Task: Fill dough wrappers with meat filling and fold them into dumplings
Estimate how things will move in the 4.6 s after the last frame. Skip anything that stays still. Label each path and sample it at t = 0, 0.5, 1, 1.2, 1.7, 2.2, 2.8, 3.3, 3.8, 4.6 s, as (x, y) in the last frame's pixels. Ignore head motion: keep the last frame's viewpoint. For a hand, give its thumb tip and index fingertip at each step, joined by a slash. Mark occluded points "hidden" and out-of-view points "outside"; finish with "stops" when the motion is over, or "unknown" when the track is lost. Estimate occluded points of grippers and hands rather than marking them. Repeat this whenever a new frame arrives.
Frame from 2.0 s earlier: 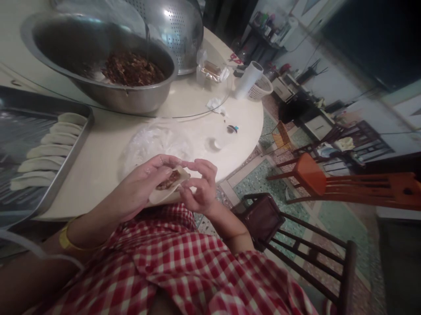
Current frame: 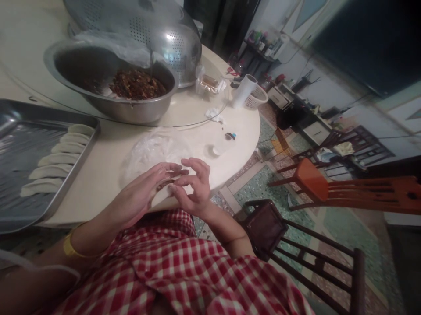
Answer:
filled dumpling wrapper: (164, 189) (164, 188) (160, 179) (157, 178) (153, 178) (154, 179) (152, 178) (146, 182) (147, 181) (141, 178)
left hand: (168, 169)/(179, 168) (170, 165)/(179, 159) unknown
right hand: (171, 185)/(176, 185) (167, 182)/(168, 171) (175, 174)/(170, 172) (168, 170)/(165, 171) (164, 169)/(162, 170) (167, 170)/(164, 170) (164, 170)/(162, 169) (152, 176)/(148, 175) (142, 185)/(143, 175) (143, 175)/(145, 173)

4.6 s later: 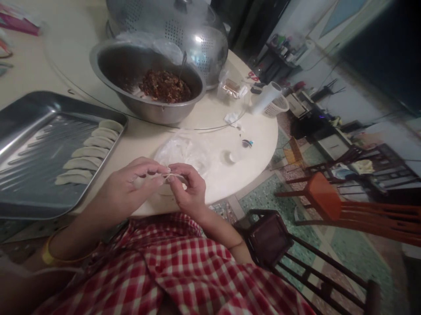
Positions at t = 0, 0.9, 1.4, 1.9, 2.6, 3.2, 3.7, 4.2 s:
filled dumpling wrapper: (166, 180) (159, 181) (156, 183) (155, 184) (155, 182) (153, 182) (155, 178) (163, 175)
left hand: (163, 176)/(166, 174) (149, 177)/(151, 178) (152, 182)/(152, 186) (152, 179)/(151, 178) (152, 186)/(152, 183) (149, 182)/(152, 172) (153, 178)/(156, 167) unknown
right hand: (169, 178)/(170, 176) (169, 179)/(164, 174) (162, 183)/(159, 179) (159, 185)/(154, 182) (158, 181)/(160, 179) (163, 180)/(159, 174) (161, 182)/(158, 168) (166, 182)/(166, 161)

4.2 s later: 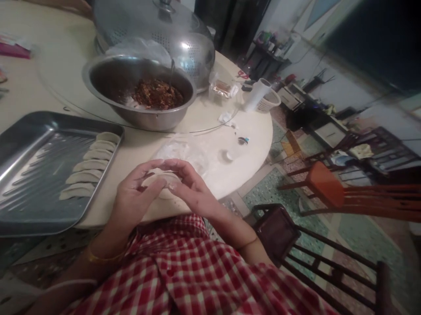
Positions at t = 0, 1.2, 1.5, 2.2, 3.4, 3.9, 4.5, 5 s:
filled dumpling wrapper: (162, 179) (176, 179) (176, 181) (175, 181) (178, 183) stops
right hand: (165, 186)/(164, 166) (187, 177)/(183, 174) (187, 173)/(186, 176) (181, 176)/(181, 181) (180, 178)/(177, 180) (189, 180)/(186, 181) (189, 176)/(187, 181) (190, 181)/(182, 182)

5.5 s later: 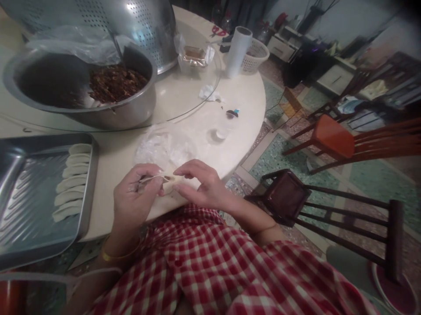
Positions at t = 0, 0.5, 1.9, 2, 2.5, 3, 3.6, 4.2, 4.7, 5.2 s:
filled dumpling wrapper: (168, 183) (169, 183) (171, 177) (171, 177) (176, 176) (179, 189) (181, 187) (182, 189) stops
left hand: (161, 176)/(159, 176) (165, 179)/(167, 177) (167, 172)/(169, 170) (167, 173)/(169, 170) (171, 177)/(171, 176) (175, 191)/(180, 189) (178, 191)/(182, 190) (181, 195)/(188, 197) (178, 189)/(181, 189) (178, 188)/(181, 188)
right hand: (174, 187)/(173, 177) (178, 177)/(179, 181) (175, 177)/(170, 171) (175, 177)/(170, 170) (191, 161)/(176, 157) (174, 159)/(153, 160) (184, 158)/(168, 156) (185, 158)/(169, 158) (187, 162)/(171, 157) (192, 162)/(175, 157)

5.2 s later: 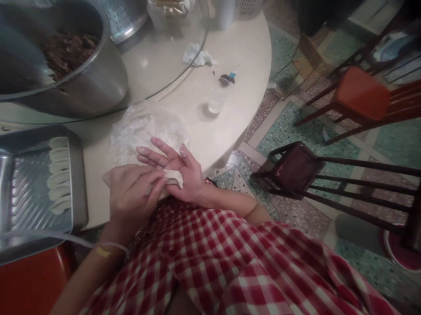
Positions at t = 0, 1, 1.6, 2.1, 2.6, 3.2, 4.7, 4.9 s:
filled dumpling wrapper: (170, 178) (166, 176) (167, 175) (162, 176) (152, 176) (155, 178) (149, 177) (151, 177)
left hand: (163, 176)/(165, 175) (163, 178)/(162, 173) (158, 177)/(159, 172) (150, 179)/(148, 168) (146, 176)/(145, 170) (147, 176)/(152, 173) (146, 178)/(150, 177) (148, 178)/(149, 180)
right hand: (177, 145)/(152, 141) (183, 145)/(158, 138) (186, 145)/(162, 136) (181, 146)/(159, 136) (170, 148)/(146, 137) (159, 147)/(134, 141) stops

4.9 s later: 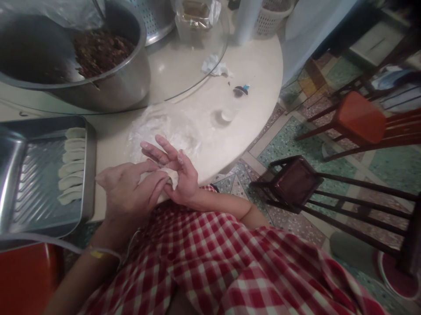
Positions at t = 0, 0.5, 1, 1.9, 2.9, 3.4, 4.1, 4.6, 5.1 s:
filled dumpling wrapper: (166, 176) (168, 177) (170, 180) (172, 180) (171, 178) (172, 177) (164, 179) (160, 180) (150, 183)
left hand: (163, 176)/(163, 178) (160, 177)/(163, 174) (162, 177)/(166, 177) (167, 181)/(173, 181) (173, 186)/(181, 187) (174, 185)/(179, 180) (156, 178)/(158, 176) (147, 182)/(154, 182) (136, 189)/(140, 182)
right hand: (176, 148)/(156, 139) (177, 151)/(155, 140) (173, 152)/(151, 143) (172, 151)/(149, 145) (178, 147)/(152, 143) (181, 147)/(156, 142) (180, 148)/(155, 140) (180, 149)/(154, 138) (172, 149)/(145, 140)

